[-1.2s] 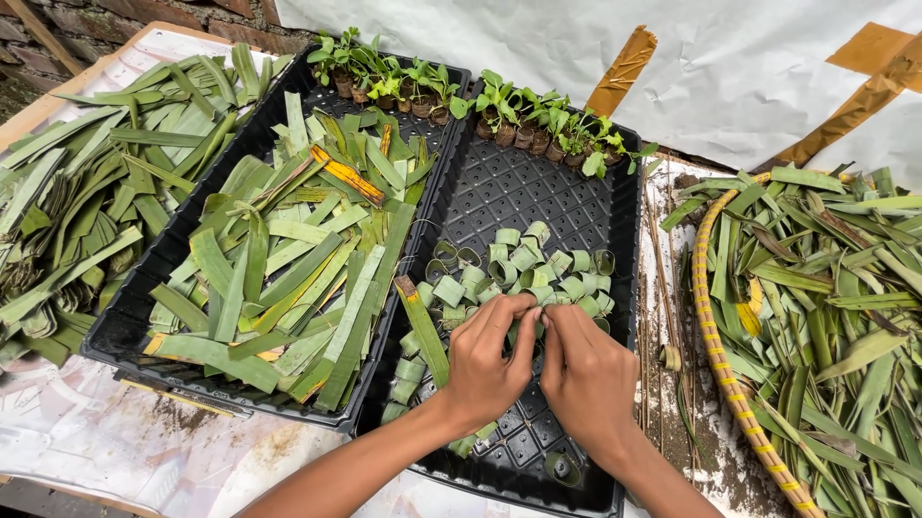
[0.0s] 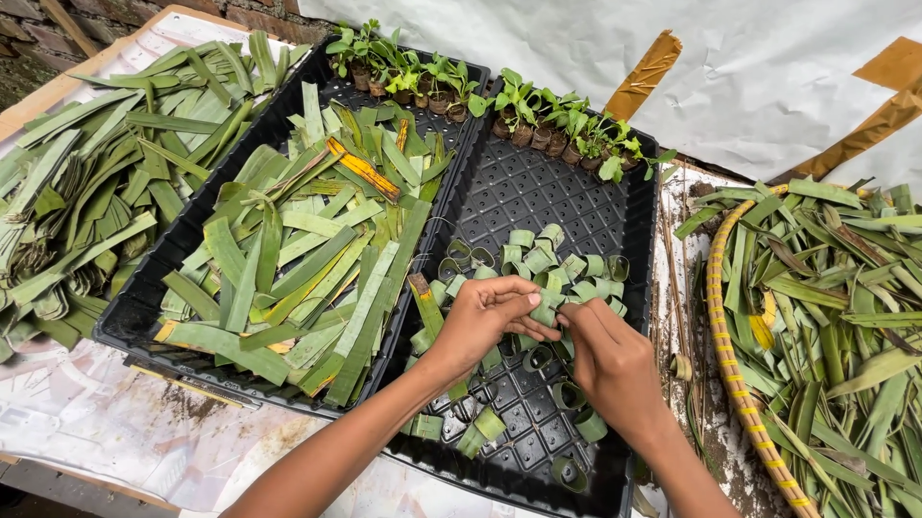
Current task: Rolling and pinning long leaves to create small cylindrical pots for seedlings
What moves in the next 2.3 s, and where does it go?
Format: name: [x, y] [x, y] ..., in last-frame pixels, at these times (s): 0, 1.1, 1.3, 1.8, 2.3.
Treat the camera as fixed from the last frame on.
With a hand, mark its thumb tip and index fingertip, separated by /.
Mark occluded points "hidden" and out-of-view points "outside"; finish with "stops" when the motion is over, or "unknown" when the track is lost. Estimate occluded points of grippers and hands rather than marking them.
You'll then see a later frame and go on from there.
right hand: [576, 321]/[561, 319] [568, 317]/[562, 324] [558, 316]/[554, 320] [556, 316]/[547, 323] [551, 319]/[547, 333]

